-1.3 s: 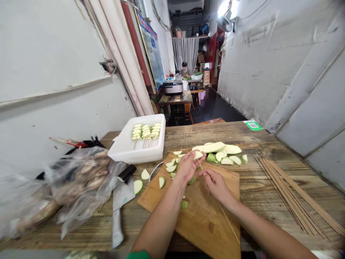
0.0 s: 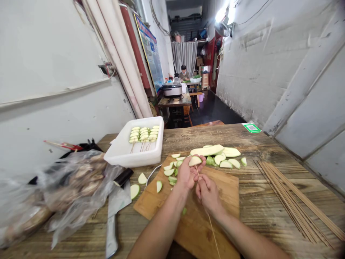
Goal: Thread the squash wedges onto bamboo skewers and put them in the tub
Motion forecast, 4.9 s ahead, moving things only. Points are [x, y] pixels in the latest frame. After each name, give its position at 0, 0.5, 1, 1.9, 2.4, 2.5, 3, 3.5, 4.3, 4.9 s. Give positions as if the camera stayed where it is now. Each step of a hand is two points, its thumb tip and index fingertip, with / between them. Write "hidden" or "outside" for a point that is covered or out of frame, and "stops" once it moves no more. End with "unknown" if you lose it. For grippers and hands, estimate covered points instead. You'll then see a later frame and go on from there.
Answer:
bamboo skewer: [208, 211] [208, 211] [209, 212] [202, 186] [210, 177] [211, 177] [213, 177] [210, 187] [201, 195] [200, 196]
pale squash wedge: [195, 161] [197, 162] [200, 165] [195, 161] [206, 160] [208, 159] [211, 159] [198, 172] [191, 175] [190, 177]
pale squash wedge: hidden hidden hidden hidden hidden hidden [190, 158] [188, 153] [176, 151] [175, 152]
left hand: [193, 156]/[197, 156] [194, 158]/[199, 157] [199, 159]/[202, 159] [192, 155]/[195, 156] [195, 157]/[196, 153] [192, 159]/[193, 153] [195, 170]/[197, 163] [193, 155]/[187, 150] [174, 150]/[176, 147] [173, 150]/[175, 147]
right hand: [199, 178]/[195, 182] [199, 177]/[196, 182] [201, 174]/[197, 179] [197, 175]/[195, 182] [207, 167]/[202, 170] [209, 166]/[204, 169] [210, 164]/[206, 168] [203, 177]/[198, 174] [192, 180]/[191, 188] [191, 181]/[190, 189]

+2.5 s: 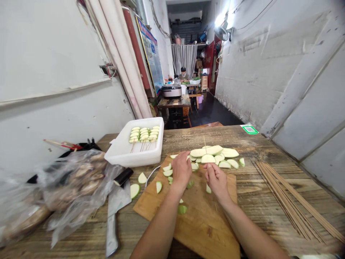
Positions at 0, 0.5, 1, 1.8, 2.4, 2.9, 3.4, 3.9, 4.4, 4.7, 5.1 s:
bamboo skewer: [211, 176] [212, 176] [209, 186] [201, 193] [200, 194] [200, 195] [201, 195] [201, 195] [201, 195] stops
pale squash wedge: [208, 159] [210, 158] [198, 171] [191, 174] stops
pale squash wedge: hidden [190, 157] [188, 153] [176, 151] [175, 152] [176, 152] [176, 152] [178, 152] [181, 153] stops
left hand: [192, 159]/[193, 153] [195, 170]/[197, 163] [193, 155]/[187, 150] [174, 149]/[176, 147] [174, 150]/[175, 147] [174, 149]/[176, 147] [175, 149]/[177, 147] [175, 148]/[178, 147] [179, 150]/[182, 148] stops
right hand: [208, 165]/[204, 168] [210, 164]/[206, 168] [203, 176]/[198, 173] [193, 179]/[191, 187] stops

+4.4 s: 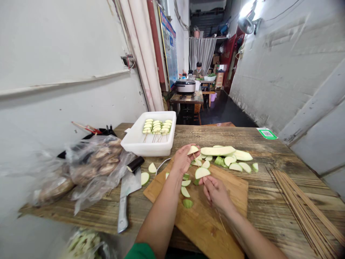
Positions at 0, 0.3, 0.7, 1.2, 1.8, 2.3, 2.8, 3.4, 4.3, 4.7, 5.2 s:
bamboo skewer: [210, 194] [209, 193] [208, 192] [209, 192] [209, 191] [210, 184] [225, 174] [229, 174] [214, 191] stops
pale squash wedge: [202, 173] [202, 172] [201, 173] [203, 172] [204, 172] [207, 169] [224, 159] [229, 158] [204, 172] stops
pale squash wedge: [192, 150] [194, 150] [195, 149] [197, 149] [199, 150] [205, 154] [224, 151] [229, 150] [199, 164] stops
pale squash wedge: hidden hidden hidden hidden hidden hidden [207, 165] [211, 164] [189, 148] stops
left hand: [191, 146]/[194, 145] [193, 146]/[196, 146] [192, 145]/[196, 145] [195, 145]/[199, 145] [197, 147]/[200, 146] [204, 150]/[208, 150] [201, 149]/[201, 144] [212, 169]/[214, 160] [188, 145]/[191, 144] [189, 146]/[191, 143] [190, 145]/[189, 146]
right hand: [203, 176]/[200, 184] [202, 176]/[200, 184] [202, 177]/[200, 186] [203, 177]/[201, 185] [204, 177]/[201, 184] [208, 174]/[205, 180] [224, 164]/[220, 169] [228, 163]/[225, 167] [205, 177]/[204, 184] stops

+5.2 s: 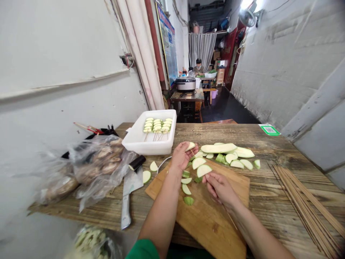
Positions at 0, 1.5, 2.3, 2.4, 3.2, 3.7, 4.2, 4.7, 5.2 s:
bamboo skewer: [214, 189] [213, 191] [213, 191] [213, 191] [229, 174] [227, 175] [226, 178] [216, 185] [214, 187]
pale squash wedge: [204, 170] [206, 170] [206, 169] [206, 169] [227, 156] [225, 156] [222, 158] [207, 167] [204, 170]
pale squash wedge: [198, 163] [202, 161] [203, 161] [203, 161] [227, 147] [224, 148] [220, 149] [201, 158] [198, 162]
pale squash wedge: [190, 146] [199, 148] [200, 149] [201, 149] [227, 138] [223, 141] [219, 142] [196, 152] [193, 156]
pale squash wedge: hidden hidden hidden hidden [201, 163] [201, 163] [201, 162] [189, 145] [187, 146]
left hand: [190, 143]/[189, 143] [198, 146]/[199, 145] [201, 147]/[202, 146] [201, 148]/[202, 146] [199, 147]/[198, 142] [199, 162]/[201, 160] [199, 162]/[201, 163] [190, 143]/[191, 141] [187, 143]/[189, 140]
right hand: [205, 175]/[204, 182] [205, 174]/[205, 181] [206, 173]/[206, 179] [206, 173]/[206, 180] [226, 161]/[224, 165] [225, 162]/[223, 166] [222, 162]/[220, 167] [209, 171]/[207, 179] [205, 174]/[205, 182]

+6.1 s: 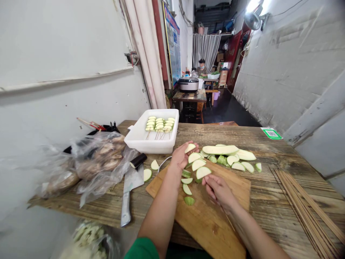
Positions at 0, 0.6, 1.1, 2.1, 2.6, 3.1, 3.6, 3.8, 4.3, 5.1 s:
bamboo skewer: [213, 191] [211, 193] [213, 188] [223, 178] [216, 181] [212, 183] [213, 182] [210, 185] [209, 186] [211, 183]
pale squash wedge: [203, 173] [203, 173] [207, 168] [220, 163] [211, 166] [207, 168] [208, 167] [203, 172] [203, 171] [205, 168]
pale squash wedge: [198, 165] [199, 165] [204, 160] [217, 152] [210, 155] [203, 160] [205, 159] [199, 164] [199, 163] [202, 160]
pale squash wedge: [194, 158] [195, 158] [202, 152] [216, 144] [207, 146] [202, 149] [202, 151] [195, 156] [195, 156] [198, 153]
pale squash wedge: [190, 147] [193, 150] [201, 145] [216, 136] [206, 139] [198, 142] [200, 142] [192, 147] [194, 147] [196, 146]
left hand: [189, 143]/[192, 142] [194, 145]/[196, 145] [197, 143]/[205, 147] [219, 155]/[222, 159] [213, 152]/[215, 152] [202, 144]/[205, 146] [193, 140]/[203, 143] [189, 139]/[194, 140] [194, 143]/[196, 143] [191, 141]/[198, 141]
right hand: [204, 176]/[204, 184] [203, 177]/[203, 184] [208, 173]/[206, 180] [217, 168]/[213, 175] [210, 171]/[207, 177] [206, 174]/[204, 180] [207, 173]/[203, 179] [203, 176]/[201, 184] [203, 177]/[201, 184] [205, 174]/[203, 182]

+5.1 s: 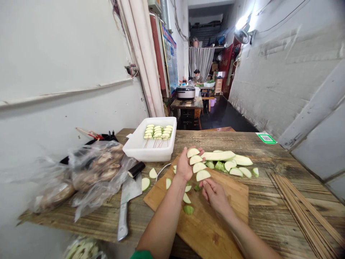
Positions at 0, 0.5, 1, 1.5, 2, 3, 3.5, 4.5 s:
bamboo skewer: [209, 190] [210, 188] [213, 181] [217, 182] [212, 185] [210, 187] [207, 189] [207, 189]
pale squash wedge: [203, 175] [203, 175] [207, 164] [213, 167] [207, 170] [203, 173] [200, 176] [200, 177]
pale squash wedge: [199, 167] [199, 167] [204, 156] [208, 154] [203, 158] [199, 164] [195, 168] [195, 169]
pale squash wedge: [196, 160] [196, 159] [202, 149] [206, 147] [198, 150] [197, 156] [190, 161] [190, 162]
pale squash wedge: [193, 153] [193, 151] [200, 141] [205, 139] [196, 143] [191, 147] [186, 151] [185, 152]
left hand: [188, 148]/[195, 148] [187, 147]/[195, 143] [207, 158]/[210, 157] [210, 158]/[214, 159] [202, 154]/[205, 156] [195, 150]/[199, 151] [182, 146]/[187, 146] [181, 147]/[186, 147]
right hand: [203, 181]/[201, 189] [204, 180]/[200, 185] [209, 176]/[205, 179] [212, 175]/[209, 179] [209, 178]/[205, 182] [205, 182]/[202, 186] [203, 184]/[201, 189] [203, 184]/[200, 189]

